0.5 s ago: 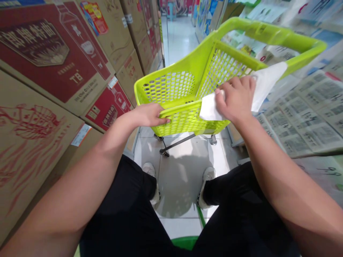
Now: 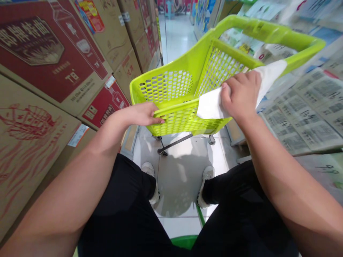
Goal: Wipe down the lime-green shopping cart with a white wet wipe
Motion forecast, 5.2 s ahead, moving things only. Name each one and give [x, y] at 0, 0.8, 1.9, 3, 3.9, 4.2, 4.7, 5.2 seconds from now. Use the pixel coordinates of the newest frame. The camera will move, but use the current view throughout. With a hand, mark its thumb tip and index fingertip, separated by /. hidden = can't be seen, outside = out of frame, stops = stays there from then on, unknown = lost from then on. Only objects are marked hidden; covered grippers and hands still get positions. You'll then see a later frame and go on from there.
white wet wipe: [241, 90] [199, 108] [203, 105] [211, 100] [242, 88] [203, 109] [222, 98] [196, 119]
left hand: [163, 122]/[160, 123] [161, 123]/[154, 125] [161, 123]/[157, 124] [164, 123]/[160, 123] [168, 124]/[164, 126] [167, 125]/[166, 126] [158, 127]/[162, 118] [173, 132]/[171, 128]
right hand: [217, 88]/[214, 87] [180, 117]/[180, 103] [190, 112]/[187, 98] [200, 103]/[197, 95] [219, 90]/[220, 83] [190, 114]/[186, 102] [204, 105]/[203, 93] [179, 129]/[184, 123]

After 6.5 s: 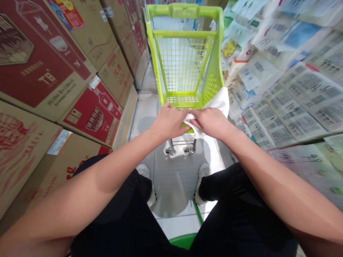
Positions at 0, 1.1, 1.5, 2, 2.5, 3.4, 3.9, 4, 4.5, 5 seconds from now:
lime-green shopping cart: [186, 70] [182, 71] [176, 74] [172, 76] [165, 81] [170, 79] stops
white wet wipe: [212, 113] [219, 113] [222, 109] [222, 105] [216, 103] [204, 101] [193, 94] [193, 95] [194, 99] [196, 100]
left hand: [185, 123]/[187, 115] [196, 110]/[202, 99] [169, 88]/[165, 72] [183, 92]/[171, 79] [189, 105]/[200, 90] [184, 99]/[193, 90] [174, 84]/[178, 85] [173, 87]/[179, 82] [177, 89]/[178, 85] [173, 92]/[183, 90]
right hand: [191, 119]/[192, 116] [201, 110]/[203, 108] [211, 113]/[218, 117] [210, 101]/[214, 104] [196, 98]/[198, 89] [190, 99]/[186, 94] [212, 93]/[203, 92] [214, 93]/[204, 94] [190, 87]/[187, 85] [192, 95]/[193, 99]

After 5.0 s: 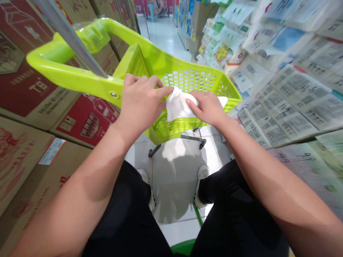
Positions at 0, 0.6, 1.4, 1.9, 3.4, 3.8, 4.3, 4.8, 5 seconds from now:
white wet wipe: [190, 104] [189, 105] [184, 102] [181, 105] [187, 104] [208, 106] [181, 106] [215, 106] [197, 106]
left hand: [166, 98]/[176, 95] [160, 94]/[164, 93] [156, 93]/[159, 93] [147, 80]/[157, 77] [171, 97]/[172, 85] [163, 93]/[164, 88] [166, 92]/[165, 82] [164, 91]/[165, 79] [169, 95]/[168, 82]
right hand: [185, 100]/[187, 104] [187, 98]/[189, 103] [169, 93]/[172, 99] [171, 98]/[168, 98] [167, 99]/[171, 91] [197, 93]/[200, 103] [160, 108]/[161, 87] [207, 94]/[207, 105] [181, 93]/[186, 103]

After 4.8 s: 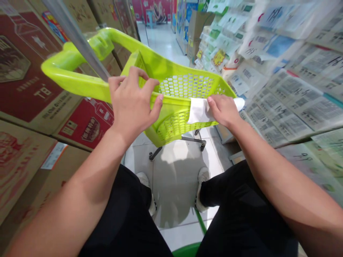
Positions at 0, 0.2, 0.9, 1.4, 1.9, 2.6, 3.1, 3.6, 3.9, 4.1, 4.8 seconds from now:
lime-green shopping cart: [160, 89] [161, 90] [162, 89] [162, 89] [165, 88] stops
white wet wipe: [213, 109] [196, 110] [206, 109] [183, 108] [207, 111] [214, 117] [190, 110] [210, 115] [190, 111] [196, 113] [188, 110]
left hand: [166, 96]/[166, 84] [170, 99]/[169, 87] [164, 99]/[168, 95] [160, 95]/[160, 94] [167, 95]/[163, 87] [159, 93]/[154, 98] [158, 93]/[149, 96] [163, 93]/[152, 97] [164, 93]/[153, 95] [158, 93]/[148, 94] [162, 94]/[150, 93]
right hand: [206, 98]/[206, 107] [181, 97]/[186, 107] [192, 96]/[196, 107] [167, 98]/[175, 105] [186, 99]/[195, 109] [194, 101]/[204, 116] [171, 97]/[179, 111] [193, 103]/[201, 115] [167, 94]/[179, 112] [179, 100]/[191, 116] [161, 93]/[174, 109]

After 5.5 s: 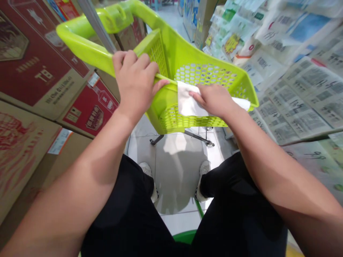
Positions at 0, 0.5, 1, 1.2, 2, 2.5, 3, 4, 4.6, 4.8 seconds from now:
lime-green shopping cart: [170, 71] [168, 70] [171, 72] [169, 72] [175, 76] [169, 78] [161, 77] [161, 77] [189, 71] [189, 70]
white wet wipe: [208, 101] [213, 104] [204, 100] [192, 100] [172, 117] [148, 115] [139, 114] [217, 116] [220, 123] [208, 121]
left hand: [171, 82]/[157, 76] [162, 74]/[152, 75] [172, 83]/[160, 76] [164, 88]/[157, 72] [139, 65]/[117, 47] [143, 79]/[132, 70] [131, 73]/[127, 72] [169, 102]/[171, 95] [184, 105]/[184, 89] [174, 98]/[173, 85]
right hand: [189, 93]/[195, 95] [198, 98]/[206, 104] [182, 93]/[189, 95] [175, 99]/[177, 89] [185, 141]/[177, 111] [168, 151]/[167, 145] [153, 142]/[152, 139] [241, 75]/[230, 92] [187, 131]/[195, 134] [191, 125]/[192, 125]

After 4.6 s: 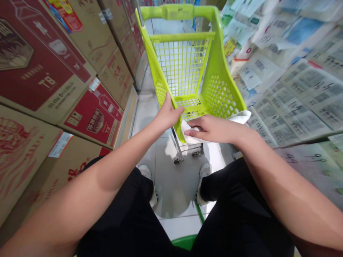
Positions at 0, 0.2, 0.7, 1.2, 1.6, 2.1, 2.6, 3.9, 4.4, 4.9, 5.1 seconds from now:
lime-green shopping cart: [186, 75] [187, 74] [193, 74] [189, 76] [190, 75] [184, 74] [174, 74] [188, 74] [188, 79] stops
white wet wipe: [217, 126] [205, 124] [202, 127] [192, 122] [187, 131] [191, 125] [181, 120] [186, 124] [168, 129] [174, 124] [179, 111]
left hand: [181, 108]/[182, 92] [171, 101]/[171, 89] [173, 103]/[171, 86] [161, 98]/[160, 84] [162, 100]/[164, 87] [159, 99]/[160, 87] [147, 93]/[146, 82] [156, 97]/[161, 84] [153, 93]/[151, 89] [154, 112]/[147, 114] [162, 101]/[151, 112]
right hand: [184, 134]/[192, 136] [188, 128]/[190, 128] [168, 128]/[174, 126] [176, 127]/[182, 125] [165, 127]/[169, 124] [169, 129]/[174, 127] [172, 125]/[179, 123] [167, 126]/[173, 123] [177, 115]/[181, 112] [186, 103]/[183, 104] [211, 75]/[210, 102]

